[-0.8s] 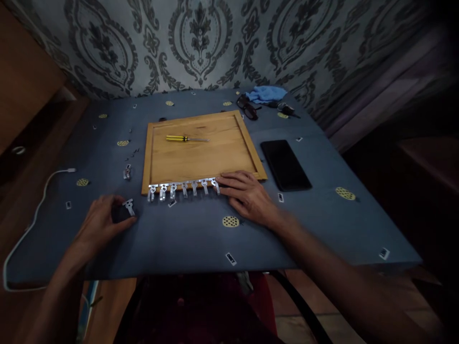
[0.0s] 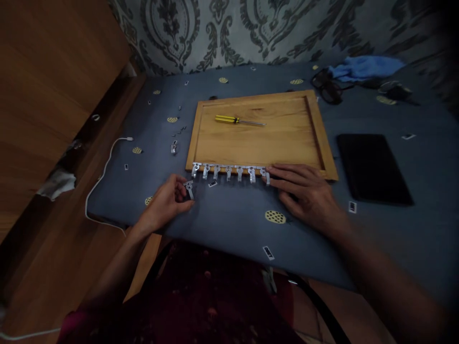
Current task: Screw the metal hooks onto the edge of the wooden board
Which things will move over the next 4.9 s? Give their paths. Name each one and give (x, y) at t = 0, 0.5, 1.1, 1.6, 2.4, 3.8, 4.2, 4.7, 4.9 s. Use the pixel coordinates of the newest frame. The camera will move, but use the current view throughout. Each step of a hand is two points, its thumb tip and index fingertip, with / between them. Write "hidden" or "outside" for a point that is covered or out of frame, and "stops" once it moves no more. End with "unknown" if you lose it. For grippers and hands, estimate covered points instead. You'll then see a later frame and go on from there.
silver metal hook: (189, 188) (186, 190) (174, 172) stops
silver metal hook: (174, 147) (174, 147) (173, 148) (169, 148) (175, 159) (256, 190) stops
left hand: (193, 202)/(185, 185) (189, 201)/(183, 187) (175, 156)/(168, 155) (168, 156)/(167, 159) (173, 171)/(171, 174) (257, 204)/(250, 211) (256, 205)/(249, 211) (258, 208)/(250, 212) (258, 208)/(250, 213)
right hand: (276, 188)/(260, 184) (276, 188)/(258, 183) (278, 186)/(261, 181) (277, 186)/(262, 181) (277, 186)/(260, 181) (273, 190)/(260, 182) (267, 188)/(260, 182) (269, 187)/(260, 183) (264, 186)/(261, 183)

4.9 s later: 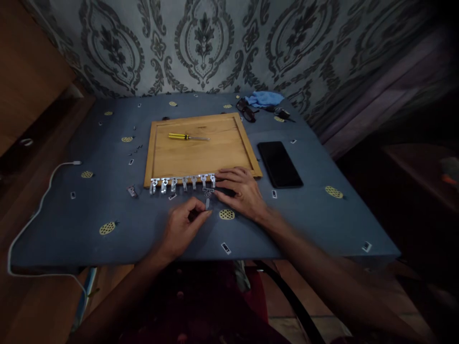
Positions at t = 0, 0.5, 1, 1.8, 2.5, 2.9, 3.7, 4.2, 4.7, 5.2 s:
silver metal hook: (208, 197) (208, 199) (194, 201) (208, 201) (212, 203) (222, 190) (218, 175) stops
silver metal hook: (213, 180) (222, 179) (153, 159) (125, 162) stops
left hand: (209, 210)/(204, 216) (208, 211)/(204, 217) (196, 215)/(193, 224) (203, 213)/(202, 209) (211, 193)/(202, 204) (206, 179)/(203, 187) (215, 194)/(208, 178) (214, 192)/(208, 178) (213, 192)/(208, 179) (215, 191)/(211, 176)
right hand: (214, 190)/(212, 188) (222, 183)/(219, 186) (145, 156)/(152, 162) (197, 204)/(204, 218) (216, 207)/(210, 208) (219, 200)/(219, 208) (214, 180)/(218, 193) stops

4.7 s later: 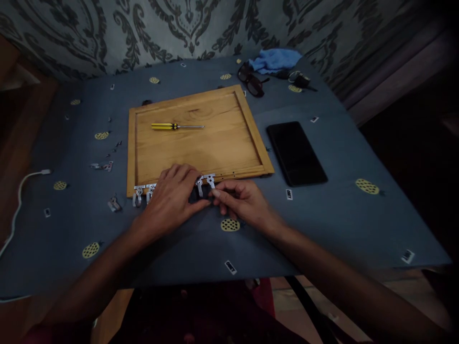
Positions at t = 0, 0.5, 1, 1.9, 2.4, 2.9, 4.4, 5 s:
right hand: (206, 191)/(214, 202) (207, 192)/(216, 203) (206, 193)/(217, 202) (208, 191)/(220, 204) (227, 192)/(216, 187) (228, 195)/(210, 188) stops

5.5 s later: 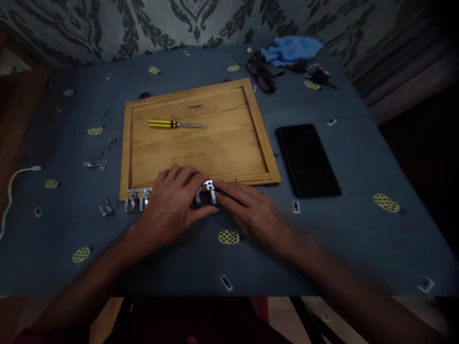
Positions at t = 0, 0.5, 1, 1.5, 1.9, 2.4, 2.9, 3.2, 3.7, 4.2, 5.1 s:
left hand: (216, 207)/(208, 181) (214, 202)/(208, 184) (213, 201)/(207, 183) (214, 202)/(207, 184) (213, 202)/(206, 184) (212, 202)/(206, 184) (212, 203)/(204, 184) (172, 172)/(170, 163) (57, 159)/(69, 154) (97, 156)/(92, 147) (101, 150)/(95, 148)

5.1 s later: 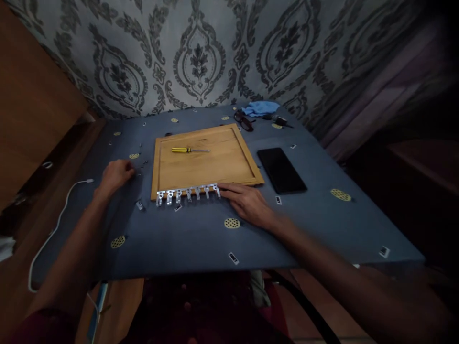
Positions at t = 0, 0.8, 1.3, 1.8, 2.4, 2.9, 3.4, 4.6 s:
small dark screw: hidden (153, 168) (203, 178) (214, 183) (216, 183) (216, 184) (217, 184) hidden
left hand: (138, 168)/(133, 166) (153, 169)/(153, 169) (201, 179)/(202, 179) (210, 182)/(212, 183) (211, 182)/(214, 183) (213, 182)/(215, 184) stops

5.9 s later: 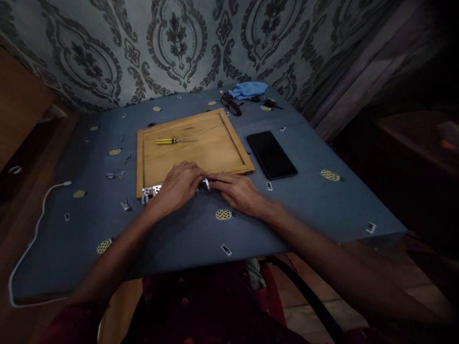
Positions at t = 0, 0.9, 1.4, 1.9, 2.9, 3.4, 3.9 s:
left hand: (201, 176)/(208, 178) (211, 189)/(202, 180) (212, 189)/(201, 181) (211, 187)/(202, 180) (212, 188)/(202, 180) stops
right hand: (222, 189)/(203, 185) (219, 189)/(202, 185) (218, 189)/(203, 185) (218, 184)/(201, 178) (221, 181)/(200, 175) (196, 151)/(185, 147) unknown

